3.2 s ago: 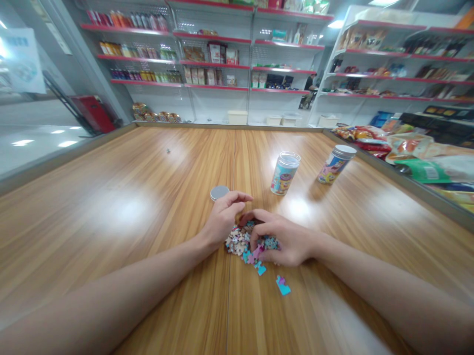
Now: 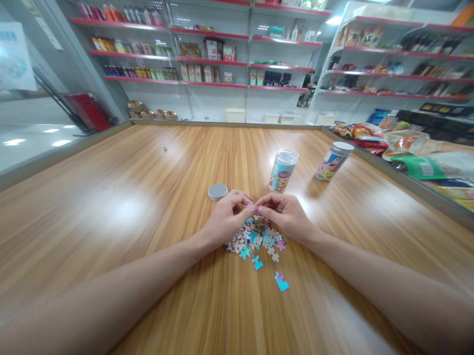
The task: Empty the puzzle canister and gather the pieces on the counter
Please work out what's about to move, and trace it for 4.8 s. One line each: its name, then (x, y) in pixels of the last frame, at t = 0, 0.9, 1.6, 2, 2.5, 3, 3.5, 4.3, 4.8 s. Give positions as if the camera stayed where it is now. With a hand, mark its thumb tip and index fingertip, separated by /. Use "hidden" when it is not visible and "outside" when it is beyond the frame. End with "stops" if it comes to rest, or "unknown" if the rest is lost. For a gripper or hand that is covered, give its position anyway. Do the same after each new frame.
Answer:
pile of jigsaw puzzle pieces: (254, 237) (254, 237) (246, 241) (249, 241) (253, 241) (252, 241) (250, 247) (254, 244) (263, 243)
left hand: (256, 207)/(254, 211) (250, 201)/(252, 212) (242, 195)/(246, 205) (245, 197)/(248, 209) (245, 197)/(248, 209) (246, 196)/(248, 209) (243, 195)/(246, 208) (237, 193)/(241, 203) (236, 195)/(241, 205)
right hand: (258, 210)/(255, 209) (261, 210)/(256, 207) (245, 267)/(232, 231) (243, 251)/(246, 238) (251, 225)/(254, 230) (254, 223)/(254, 229) (258, 280)/(232, 235) (247, 234)/(248, 235) (270, 218)/(254, 210)

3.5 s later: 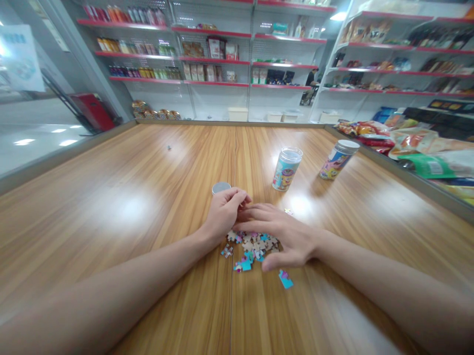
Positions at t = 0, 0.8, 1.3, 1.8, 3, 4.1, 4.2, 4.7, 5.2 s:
pile of jigsaw puzzle pieces: (253, 245) (257, 242) (266, 241) (268, 244) (249, 228) (249, 231) (248, 231) (248, 231) (249, 227)
left hand: (246, 193)/(249, 206) (240, 191)/(244, 201) (239, 193)/(244, 203) (268, 296)/(263, 221) (247, 247)/(245, 203) (236, 235)/(248, 208) (236, 234)/(248, 209) (241, 232)/(249, 218) (245, 231)/(250, 219)
right hand: (261, 277)/(235, 233) (250, 232)/(251, 233) (273, 216)/(257, 208) (305, 313)/(263, 222) (250, 250)/(249, 204) (244, 242)/(243, 210) (248, 240)/(242, 212) (249, 238)/(243, 224) (249, 235)/(241, 215)

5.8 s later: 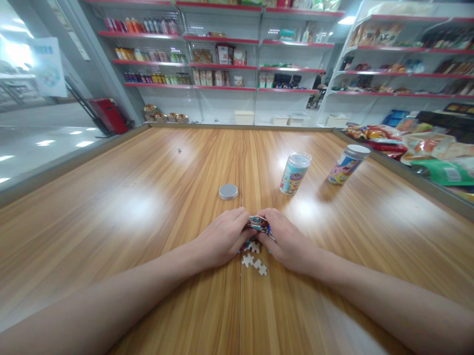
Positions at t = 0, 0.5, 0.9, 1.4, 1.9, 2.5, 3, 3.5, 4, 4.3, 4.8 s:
pile of jigsaw puzzle pieces: (258, 227) (259, 229) (260, 233) (266, 246) (259, 241) (259, 230) (262, 231) (258, 235) (257, 241) (257, 245) (248, 245)
left hand: (253, 231)/(248, 233) (251, 226)/(245, 234) (252, 225)/(241, 233) (249, 225)/(249, 221) (261, 263)/(259, 214) (251, 234)/(260, 213) (255, 233)/(264, 222) (253, 222)/(261, 215) (245, 271)/(260, 210) (250, 285)/(259, 209) (232, 276)/(250, 202)
right hand: (260, 232)/(256, 227) (261, 221)/(263, 228) (266, 215)/(271, 228) (269, 238)/(256, 217) (260, 269)/(252, 213) (258, 236)/(250, 215) (268, 228)/(260, 229) (264, 222)/(256, 224) (273, 267)/(256, 210) (262, 282)/(247, 214) (256, 282)/(241, 218)

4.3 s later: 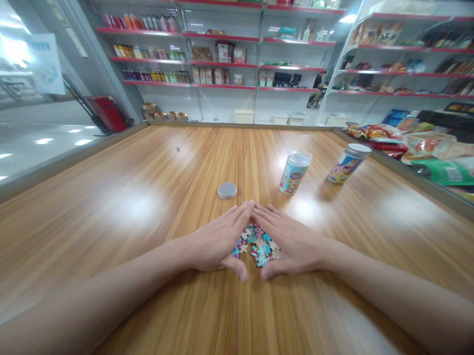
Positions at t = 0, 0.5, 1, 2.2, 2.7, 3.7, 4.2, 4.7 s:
pile of jigsaw puzzle pieces: (256, 244) (247, 244) (252, 250) (260, 243) (266, 235) (265, 236) (268, 246) (261, 249)
left hand: (249, 284)/(258, 208) (231, 275)/(249, 201) (249, 270)/(254, 201) (249, 242)/(246, 242) (248, 244)/(246, 241) (242, 242)/(250, 240) (244, 247)/(245, 237) (254, 247)/(243, 232)
right hand: (261, 281)/(246, 213) (254, 282)/(240, 216) (247, 275)/(231, 240) (248, 251)/(255, 242) (256, 233)/(262, 233) (263, 222)/(257, 219) (273, 243)/(256, 215) (261, 282)/(245, 220)

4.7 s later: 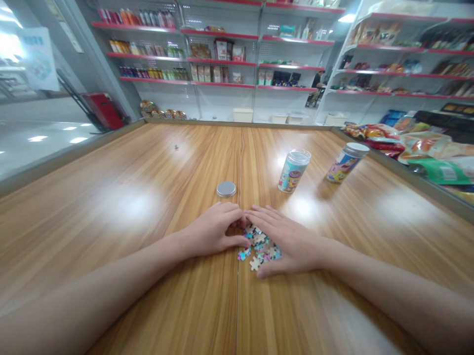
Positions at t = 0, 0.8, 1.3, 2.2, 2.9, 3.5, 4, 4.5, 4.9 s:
pile of jigsaw puzzle pieces: (259, 248) (256, 237) (259, 239) (261, 242) (263, 243) (265, 234) (265, 238) (267, 247) (261, 249)
left hand: (252, 246)/(242, 231) (249, 252)/(242, 229) (249, 240)/(242, 236) (251, 242)/(247, 241) (247, 245)/(251, 240) (248, 249)/(252, 240) (250, 248)/(247, 241) (244, 256)/(237, 245) (253, 253)/(240, 237)
right hand: (260, 281)/(244, 219) (248, 258)/(248, 225) (249, 251)/(255, 236) (252, 249)/(260, 240) (256, 244)/(265, 246) (265, 227)/(260, 226) (254, 243)/(251, 224) (286, 295)/(252, 218) (254, 287)/(244, 230)

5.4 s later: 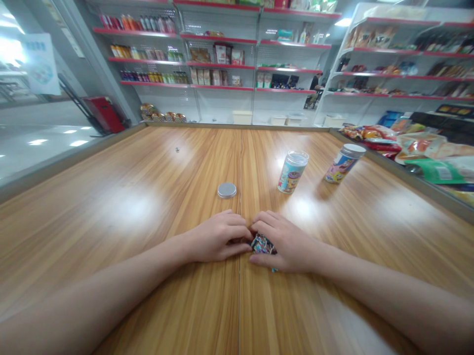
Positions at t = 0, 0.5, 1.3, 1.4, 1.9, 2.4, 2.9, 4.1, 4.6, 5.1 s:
left hand: (251, 248)/(249, 246) (253, 256)/(246, 249) (251, 252)/(244, 249) (252, 252)/(244, 250) (251, 247)/(245, 249) (251, 250)/(245, 250) (250, 250)/(246, 250) (247, 244)/(241, 236) (246, 238)/(247, 237) (249, 243)/(252, 245)
right hand: (250, 261)/(255, 241) (250, 264)/(260, 246) (253, 258)/(258, 248) (253, 257)/(257, 249) (256, 252)/(265, 253) (261, 239)/(256, 236) (255, 265)/(251, 239) (250, 258)/(261, 211) (247, 249)/(258, 229) (248, 250)/(257, 231)

